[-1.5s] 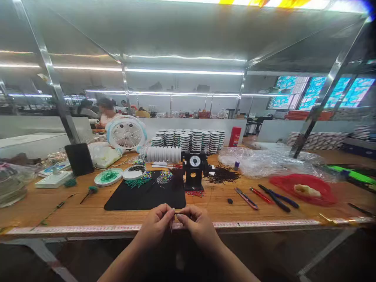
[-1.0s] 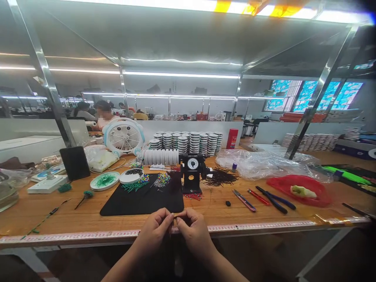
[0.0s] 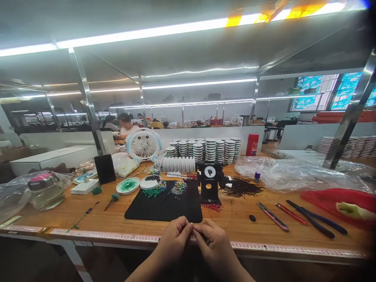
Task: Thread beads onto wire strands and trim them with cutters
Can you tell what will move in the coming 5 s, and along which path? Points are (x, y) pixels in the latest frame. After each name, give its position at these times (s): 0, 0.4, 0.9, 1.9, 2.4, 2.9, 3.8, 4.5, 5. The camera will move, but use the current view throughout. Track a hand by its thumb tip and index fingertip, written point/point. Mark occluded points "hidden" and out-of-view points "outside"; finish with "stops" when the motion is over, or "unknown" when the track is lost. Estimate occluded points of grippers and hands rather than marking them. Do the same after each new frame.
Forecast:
blue-handled cutting pliers: (314, 219) (314, 219) (314, 219) (314, 219) (314, 219) (312, 217) (203, 242) (202, 241) (202, 238)
dark cord with green beads: (193, 228) (193, 225) (197, 223) (194, 228) (203, 231) (212, 233) stops
short thin dark wire strand: hidden hidden (177, 196) (191, 224) (189, 222) (187, 220) (189, 225) (188, 228) (183, 224)
left hand: (193, 225)/(190, 238) (168, 196)/(169, 195) (180, 199)/(179, 204) (194, 221)/(195, 225) unknown
right hand: (196, 232)/(190, 237) (196, 226)/(194, 233) (200, 223)/(198, 229) (197, 230)/(195, 236) (203, 235)/(202, 224) (320, 226)/(327, 228) (209, 254)/(204, 275) (205, 253)/(210, 273) (204, 246)/(211, 266)

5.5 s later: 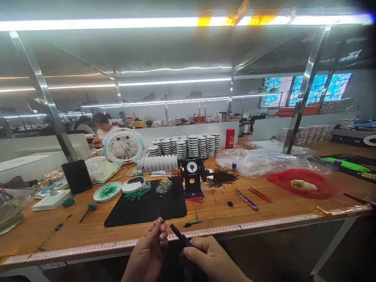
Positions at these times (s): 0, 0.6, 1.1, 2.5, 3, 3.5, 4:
blue-handled cutting pliers: (182, 237) (185, 232) (190, 227) (204, 231) (291, 196) (308, 199) (308, 199)
dark cord with green beads: (193, 222) (193, 222) (193, 222) (193, 222) (201, 222) (210, 223) (226, 224)
short thin dark wire strand: (160, 218) (165, 221) (166, 221) (178, 214) (192, 201) (209, 184) (214, 188)
left hand: (162, 225)/(162, 223) (165, 227)/(165, 225) (165, 226)/(165, 225) (178, 219)/(176, 221) unknown
right hand: (184, 248)/(188, 268) (186, 241)/(189, 258) (189, 232)/(188, 246) (200, 240)/(199, 253) (287, 196)/(289, 199) (221, 196)/(218, 187) (220, 192)/(214, 195)

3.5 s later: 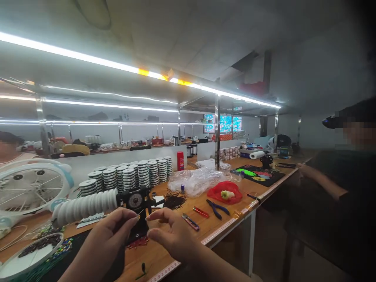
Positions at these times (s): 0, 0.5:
dark cord with green beads: (143, 269) (158, 262)
left hand: (141, 218)/(137, 224) (145, 218)/(149, 217)
right hand: (153, 228)/(153, 218) (149, 225)/(146, 230)

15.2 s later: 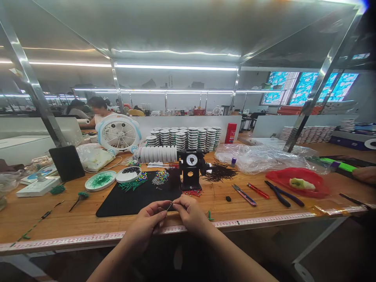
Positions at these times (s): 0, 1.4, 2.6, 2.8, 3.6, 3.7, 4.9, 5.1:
dark cord with green beads: (210, 216) (208, 216) (209, 215) (209, 215) (198, 218) (200, 218) stops
short thin dark wire strand: (169, 206) (164, 214) (169, 202) (167, 199) (189, 180) (181, 178) (158, 197) (158, 197)
left hand: (169, 211)/(171, 203) (163, 221)/(162, 211) (170, 206)/(170, 209) (171, 204)/(170, 208) (172, 201)/(171, 206) (168, 200)/(165, 206) (162, 210)/(164, 219) (165, 211)/(163, 221)
right hand: (176, 204)/(173, 210) (178, 217)/(175, 225) (175, 208)/(174, 213) (175, 206)/(174, 213) (191, 182)/(189, 183) (188, 176)/(184, 179) (169, 211)/(167, 217) (169, 213)/(167, 218)

